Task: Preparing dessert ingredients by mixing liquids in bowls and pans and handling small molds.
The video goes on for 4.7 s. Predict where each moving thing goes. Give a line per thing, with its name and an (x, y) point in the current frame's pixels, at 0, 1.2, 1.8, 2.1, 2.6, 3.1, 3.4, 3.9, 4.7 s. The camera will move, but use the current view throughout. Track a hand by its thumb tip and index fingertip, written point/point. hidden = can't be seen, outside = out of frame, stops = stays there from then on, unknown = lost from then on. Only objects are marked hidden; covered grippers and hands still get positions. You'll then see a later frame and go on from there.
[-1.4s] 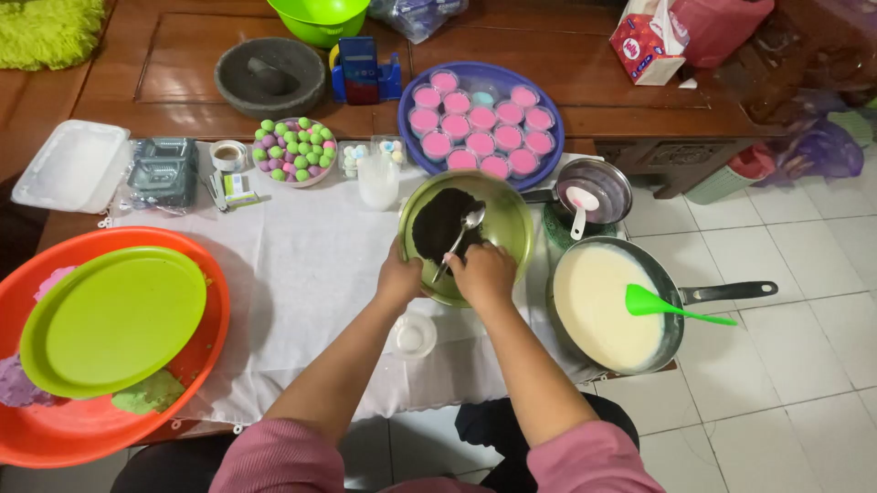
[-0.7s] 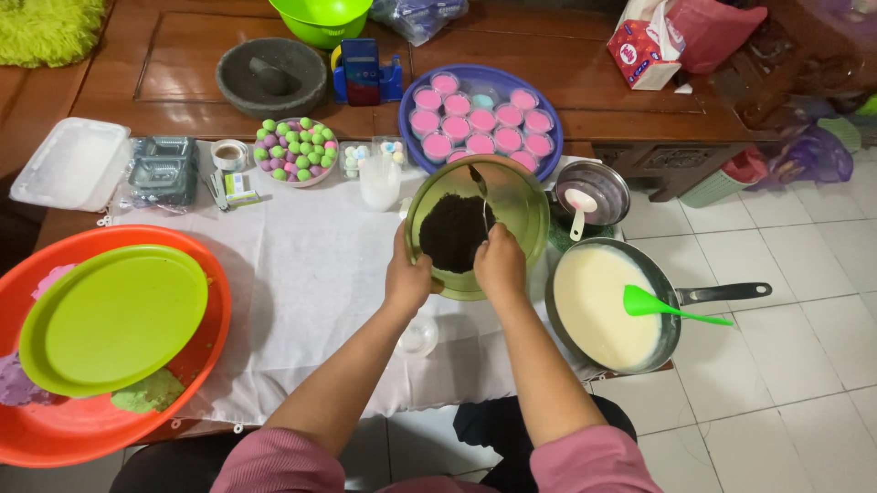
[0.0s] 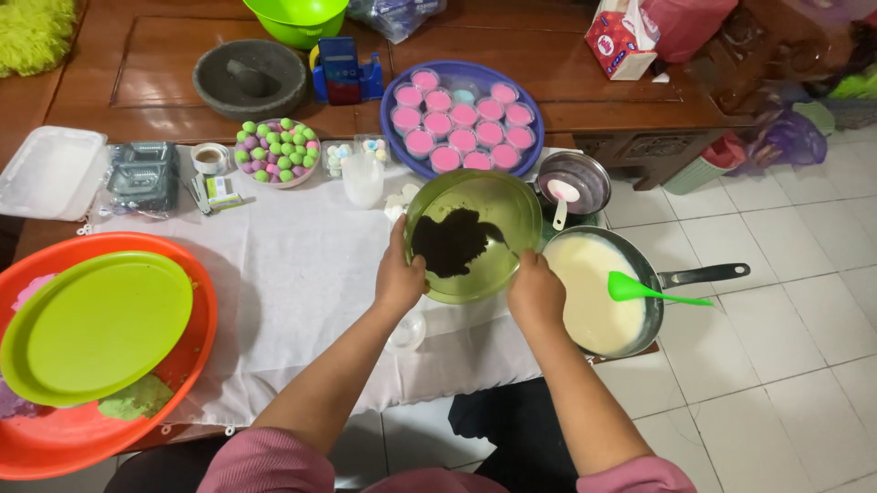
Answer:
translucent green bowl of dark crumbs: (474, 236) (460, 263) stops
metal spoon: (508, 248) (497, 291) (494, 298) (499, 295) (497, 281) (476, 290) (478, 291) (475, 291) (470, 291)
small clear plastic cup: (407, 330) (406, 333) (412, 322) (415, 302) (466, 280) (453, 289) (457, 294) (454, 292) (408, 242)
left hand: (420, 260)/(403, 215) (414, 329)/(390, 284) (420, 358)/(396, 301) (423, 329)/(404, 277) (475, 304)/(462, 245) (478, 311)/(458, 254) (465, 307)/(452, 258) (462, 306)/(437, 251) (417, 252)/(396, 199)
right hand: (522, 275)/(525, 263) (515, 307)/(517, 303) (510, 314)/(511, 308) (519, 311)/(518, 306) (529, 291)/(528, 286) (512, 298)/(507, 294) (513, 300)/(507, 295) (510, 303)/(504, 297) (483, 299)/(479, 289)

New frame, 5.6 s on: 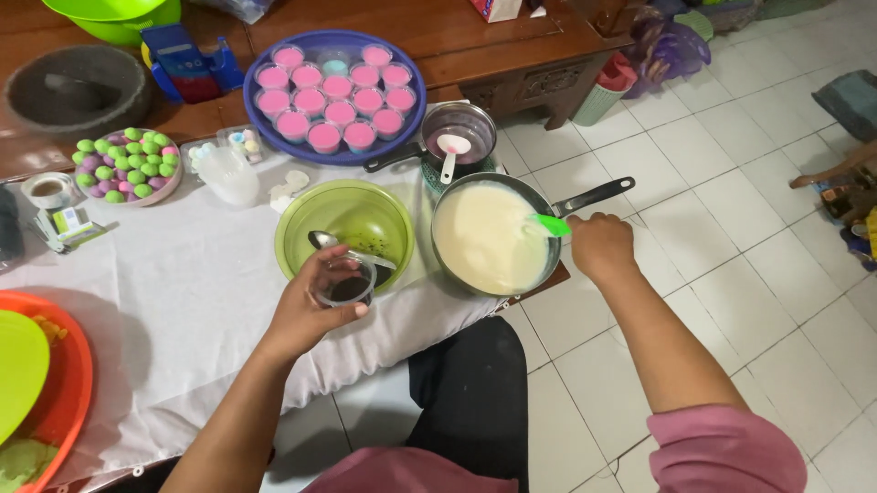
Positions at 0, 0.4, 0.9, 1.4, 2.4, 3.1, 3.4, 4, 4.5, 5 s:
green plastic ladle: (552, 225) (526, 257) (528, 271) (526, 255) (517, 254) (554, 232) (547, 230) (530, 244) (555, 237) (534, 265)
small clear plastic cup: (345, 281) (351, 290) (368, 300) (382, 300) (413, 276) (486, 238) (492, 238) (490, 243) (485, 241) (467, 239)
left hand: (370, 315)/(345, 248) (375, 325)/(345, 261) (392, 333)/(366, 270) (406, 334)/(380, 273) (435, 306)/(403, 253) (503, 262)/(482, 215) (512, 260)/(490, 214) (509, 264)/(484, 222) (501, 262)/(478, 214) (480, 263)/(455, 217)
right hand: (586, 235)/(575, 228) (555, 261)/(548, 260) (547, 270)/(542, 273) (555, 271)/(552, 266) (544, 268)/(538, 261) (591, 256)/(584, 249) (575, 255)/(570, 248) (561, 272)/(556, 266) (580, 266)/(574, 261) (561, 285)/(560, 280)

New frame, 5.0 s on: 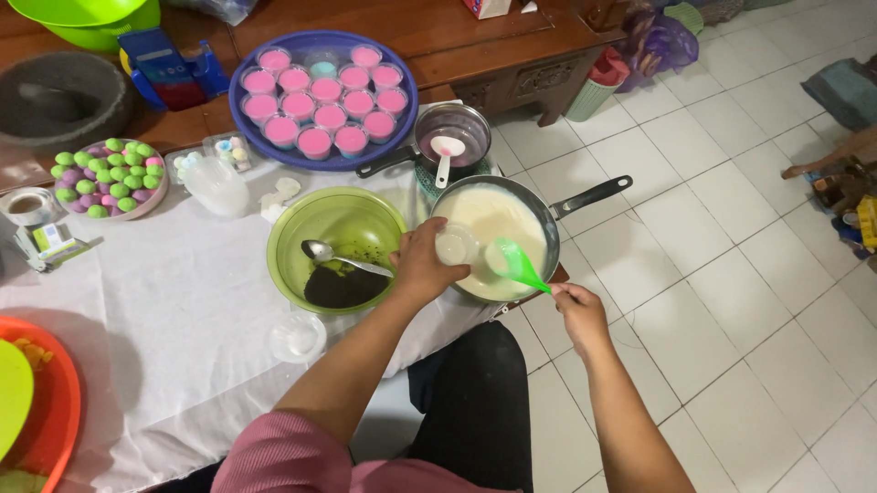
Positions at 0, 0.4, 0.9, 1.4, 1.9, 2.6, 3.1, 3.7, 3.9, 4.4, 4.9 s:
metal spoon: (345, 260) (345, 260) (345, 260) (345, 260) (345, 260) (345, 260) (345, 260) (345, 260) (345, 260) (345, 260) (332, 248)
green plastic ladle: (525, 271) (539, 251) (523, 255) (522, 257) (538, 255) (535, 289) (539, 293) (536, 289) (538, 288) (519, 283) (517, 283)
small clear plastic cup: (456, 245) (473, 256) (479, 256) (479, 256) (460, 244) (180, 152) (163, 262) (146, 230) (147, 232) (137, 234) (131, 243)
left hand: (470, 270)/(444, 223) (484, 279)/(464, 230) (496, 280)/(470, 233) (496, 281)/(474, 231) (472, 271)/(450, 220) (216, 190)/(162, 120) (199, 277)/(146, 246) (179, 246)/(126, 221) (175, 244)/(120, 225) (173, 239)/(95, 229) (311, 338)/(282, 293)
right hand: (552, 290)/(551, 285) (577, 283)/(572, 274) (555, 286)/(550, 278) (553, 293)/(551, 283) (564, 290)/(563, 280) (468, 299)/(472, 284) (449, 292)/(451, 276) (451, 292)/(453, 277) (454, 290)/(455, 273) (434, 290)/(433, 270) (355, 240)/(361, 239)

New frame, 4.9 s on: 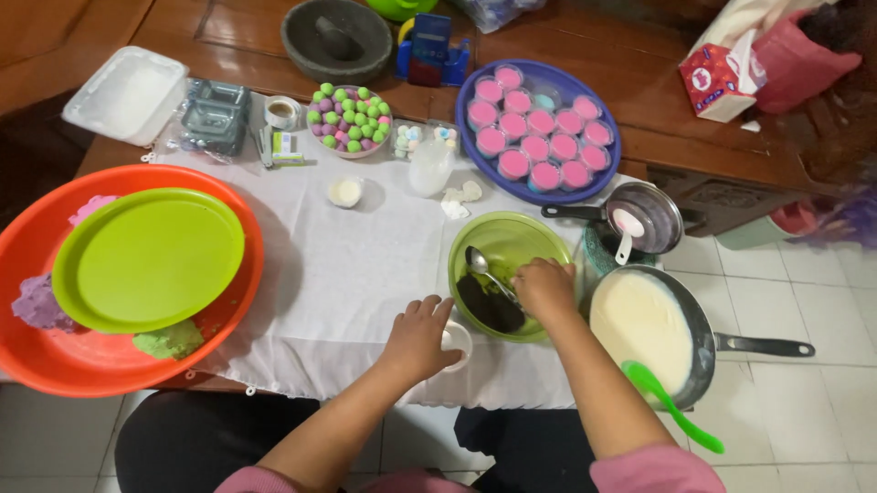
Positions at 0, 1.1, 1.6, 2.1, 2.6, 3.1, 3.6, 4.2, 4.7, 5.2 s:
metal spoon: (492, 277) (509, 316) (526, 312) (537, 319) (562, 308) (567, 327) (561, 343) (569, 342) (540, 325) (594, 313)
small clear plastic cup: (454, 344) (455, 343) (453, 343) (456, 343) (495, 302) (507, 312) (503, 313) (492, 302) (480, 313) (504, 328)
left hand: (459, 358)/(448, 302) (456, 374)/(448, 316) (453, 377)/(444, 323) (453, 370)/(449, 320) (508, 333)/(491, 268) (531, 351)/(505, 286) (519, 332)/(496, 285) (512, 320)/(479, 276) (495, 337)/(474, 278) (524, 365)/(506, 294)
right hand: (516, 280)/(517, 280) (517, 315)/(515, 316) (540, 319)/(535, 314) (548, 324)/(542, 319) (570, 311)/(564, 303) (570, 324)/(573, 322) (558, 340)/(555, 339) (555, 337)/(551, 332) (530, 317)/(528, 315) (678, 419)/(671, 405)

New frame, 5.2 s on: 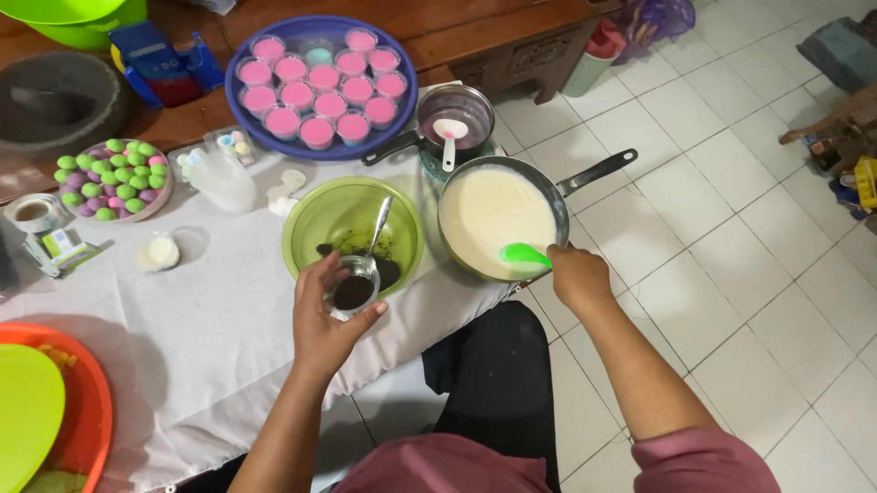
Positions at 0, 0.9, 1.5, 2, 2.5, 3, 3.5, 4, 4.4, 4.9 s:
green plastic ladle: (533, 256) (493, 249) (520, 243) (502, 253) (500, 239) (556, 223) (541, 215) (540, 220) (531, 229) (528, 228)
small clear plastic cup: (352, 286) (361, 295) (371, 292) (373, 291) (388, 277) (468, 236) (488, 226) stops
left hand: (388, 308)/(338, 255) (391, 319)/(346, 264) (401, 319)/(355, 265) (403, 317)/(358, 263) (415, 306)/(367, 251) (485, 260)/(456, 211) (510, 249)/(484, 202) (508, 247)/(479, 205) stops
right hand: (563, 268)/(556, 260) (515, 247)/(510, 248) (551, 248)/(548, 246) (527, 251)/(523, 252) (530, 244)/(526, 244) (586, 244)/(580, 239) (575, 234)/(569, 229) (574, 241)/(568, 237) (565, 251)/(556, 248) (564, 254)/(554, 248)

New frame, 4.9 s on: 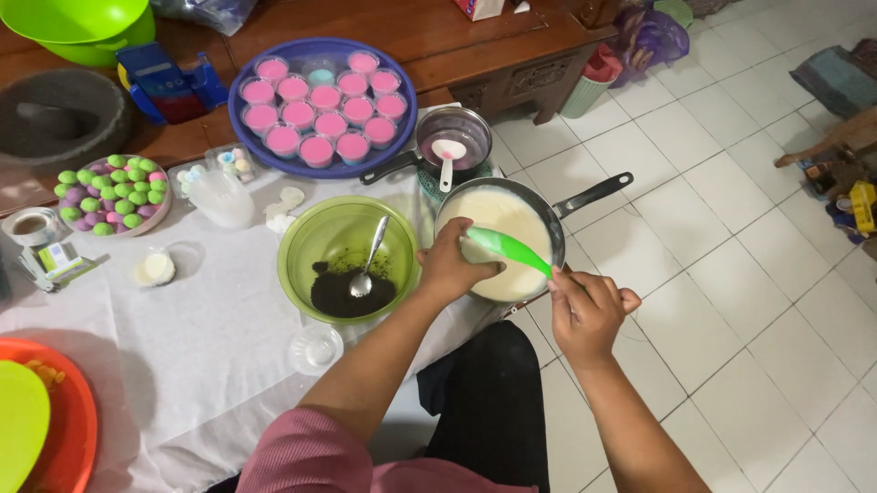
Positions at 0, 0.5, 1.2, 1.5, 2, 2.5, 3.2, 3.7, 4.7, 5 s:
metal spoon: (371, 257) (371, 257) (371, 257) (371, 257) (371, 257) (371, 257) (405, 254) (384, 269) (392, 275) (392, 275)
green plastic ladle: (519, 252) (536, 243) (517, 278) (521, 280) (517, 280) (522, 290) stops
small clear plastic cup: (481, 248) (489, 248) (271, 279) (120, 292) (89, 280) (91, 294) stops
left hand: (502, 267)/(470, 224) (510, 273)/(479, 224) (297, 295)/(240, 264) (156, 293)/(82, 298) (119, 286)/(53, 282) (285, 340)/(247, 307) (307, 279)/(307, 285) (304, 285)/(302, 289) (340, 375)/(319, 325) (338, 377)/(319, 333)
right hand: (559, 276)/(548, 270) (563, 276)/(559, 268) (532, 299)/(539, 285) (527, 294)/(533, 279) (523, 293)/(525, 276) (414, 276)/(408, 265) (423, 258)/(423, 257) (412, 279)/(403, 273) (418, 285)/(410, 277) (418, 285)/(411, 279)

